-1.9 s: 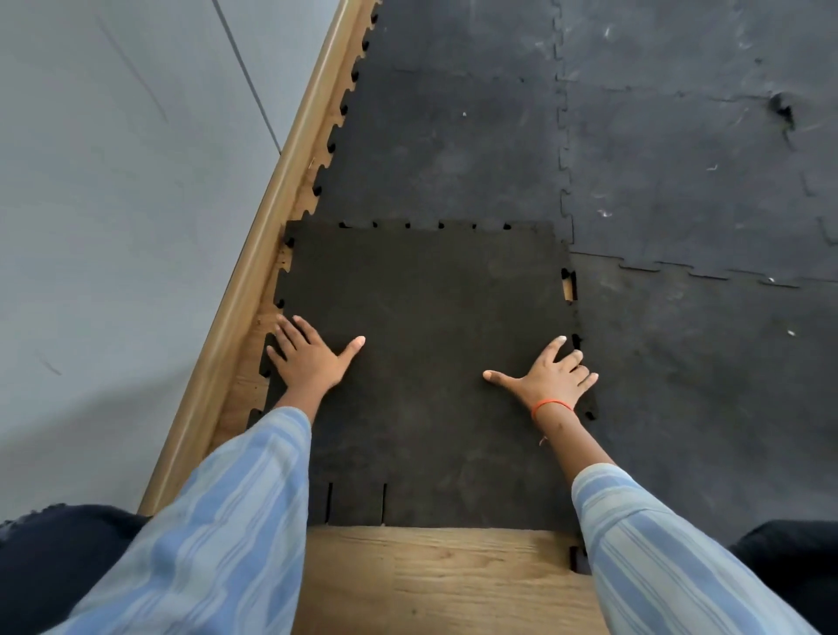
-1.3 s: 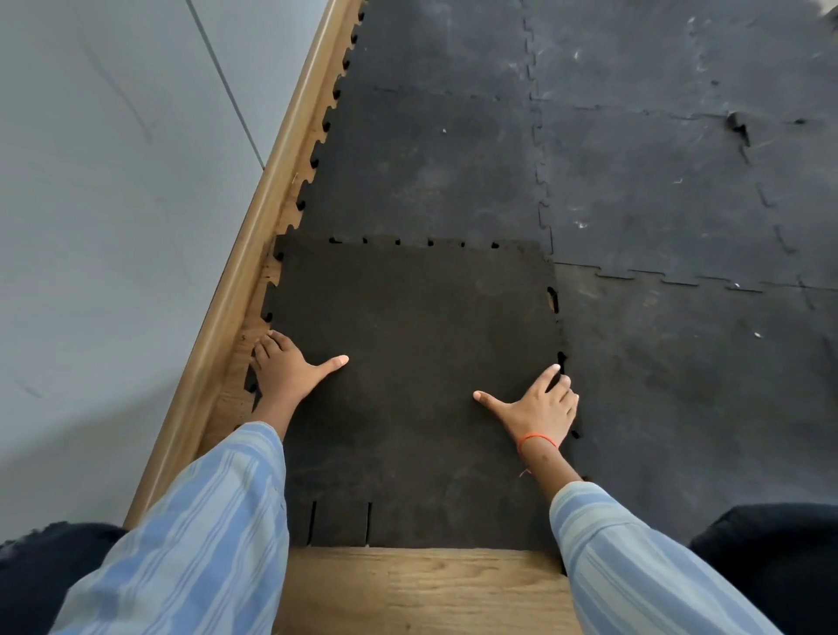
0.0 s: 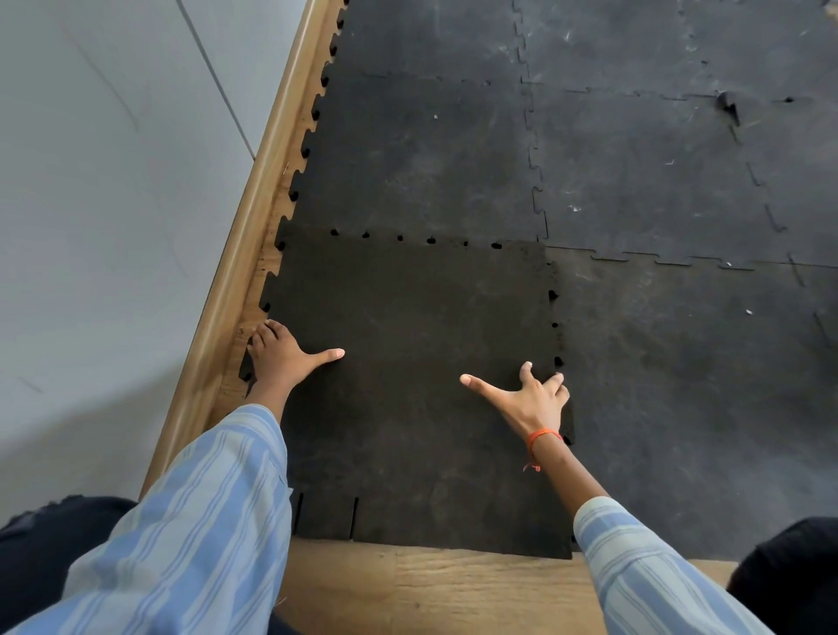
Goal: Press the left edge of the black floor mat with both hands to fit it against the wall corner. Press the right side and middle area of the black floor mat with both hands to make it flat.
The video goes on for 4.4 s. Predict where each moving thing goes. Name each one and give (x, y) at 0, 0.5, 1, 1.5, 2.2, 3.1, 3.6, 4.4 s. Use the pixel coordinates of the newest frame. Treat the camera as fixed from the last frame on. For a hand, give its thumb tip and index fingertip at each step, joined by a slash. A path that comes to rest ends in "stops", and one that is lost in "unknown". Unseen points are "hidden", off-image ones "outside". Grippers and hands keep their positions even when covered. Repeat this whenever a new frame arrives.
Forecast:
left hand: (340, 350)/(269, 319) (341, 350)/(267, 318) (346, 348)/(271, 319) (352, 353)/(275, 319) (411, 352)/(342, 320) (470, 381)/(428, 334) stops
right hand: (466, 373)/(528, 364) (466, 361)/(518, 357) (486, 346)/(556, 360) (466, 359)/(538, 356) (512, 380)/(563, 364) (489, 376)/(545, 331) (508, 371)/(556, 344) (535, 324)/(562, 305)

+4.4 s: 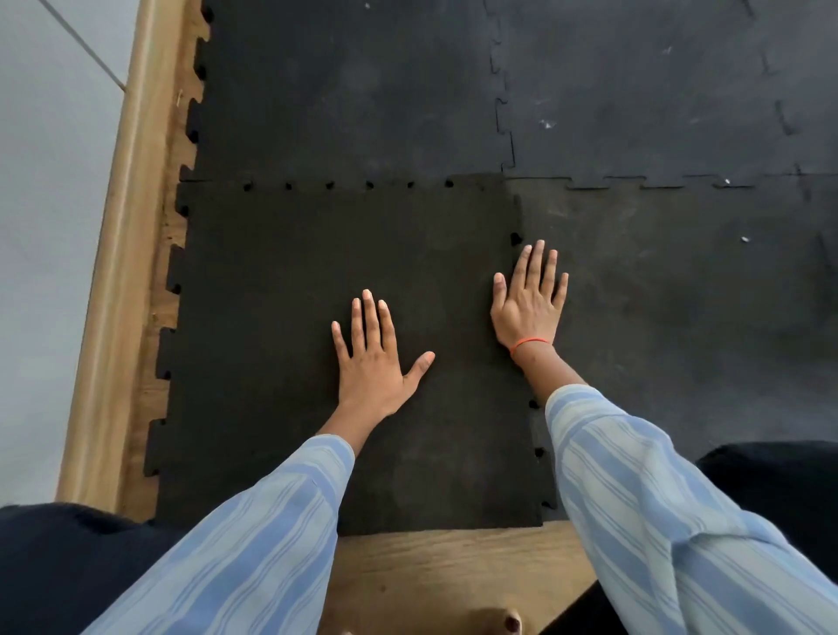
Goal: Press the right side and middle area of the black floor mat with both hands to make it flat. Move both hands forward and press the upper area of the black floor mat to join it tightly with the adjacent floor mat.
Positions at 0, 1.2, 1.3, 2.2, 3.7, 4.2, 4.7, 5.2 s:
black interlocking floor mat tile: (346, 344) (344, 346) (344, 346) (343, 348) (351, 355) (354, 350) stops
left hand: (428, 350)/(375, 301) (431, 351)/(377, 300) (429, 352)/(375, 301) (419, 366)/(383, 325) (423, 244)/(394, 197) (421, 235)/(393, 190) (343, 241)/(317, 199) (316, 242)/(265, 190)
right hand: (500, 277)/(531, 250) (480, 337)/(517, 300) (473, 335)/(516, 299) (495, 403)/(535, 369) (465, 235)/(494, 197) (461, 213)/(481, 181) (367, 243)/(382, 195) (381, 265)/(410, 198)

